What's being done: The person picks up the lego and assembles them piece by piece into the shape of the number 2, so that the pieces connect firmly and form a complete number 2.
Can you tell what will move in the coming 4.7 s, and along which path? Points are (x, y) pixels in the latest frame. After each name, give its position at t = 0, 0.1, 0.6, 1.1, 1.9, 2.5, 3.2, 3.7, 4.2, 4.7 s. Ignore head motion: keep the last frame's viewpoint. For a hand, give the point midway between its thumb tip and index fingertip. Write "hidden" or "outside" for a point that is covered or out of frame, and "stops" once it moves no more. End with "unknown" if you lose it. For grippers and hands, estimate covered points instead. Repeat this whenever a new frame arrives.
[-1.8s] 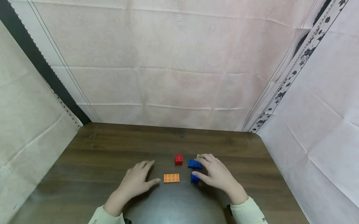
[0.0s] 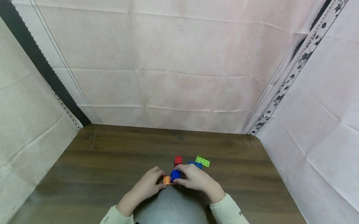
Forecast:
small square blue lego brick: (176, 175) (175, 174) (174, 174) (172, 174) (169, 176) stops

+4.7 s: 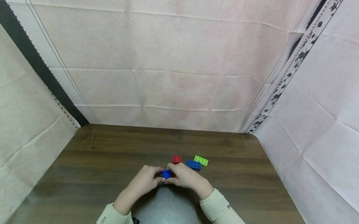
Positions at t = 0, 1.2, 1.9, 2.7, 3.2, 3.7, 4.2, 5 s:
right hand: (164, 178) (165, 178) (165, 178) (164, 179) (164, 178) (165, 178) (165, 178) (171, 172)

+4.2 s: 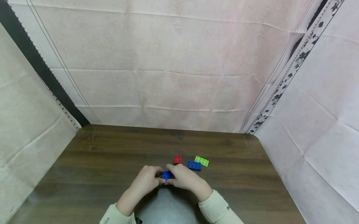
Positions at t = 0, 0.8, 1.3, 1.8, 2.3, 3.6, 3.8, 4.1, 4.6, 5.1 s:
long blue lego brick: (194, 166) (194, 166) (192, 166) (193, 168) (193, 168) (191, 166) (189, 166) (188, 167) (184, 168) (179, 169)
right hand: (165, 179) (172, 173) (186, 166) (189, 169) (189, 169) (186, 167) (185, 167) (183, 167) (179, 168) (174, 171)

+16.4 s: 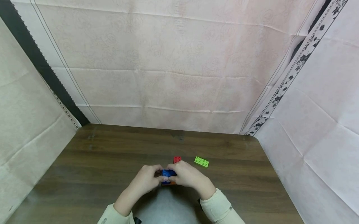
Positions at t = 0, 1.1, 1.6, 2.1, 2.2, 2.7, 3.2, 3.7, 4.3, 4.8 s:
right hand: (164, 177) (164, 177) (164, 176) (165, 176) (165, 176) (174, 162) stops

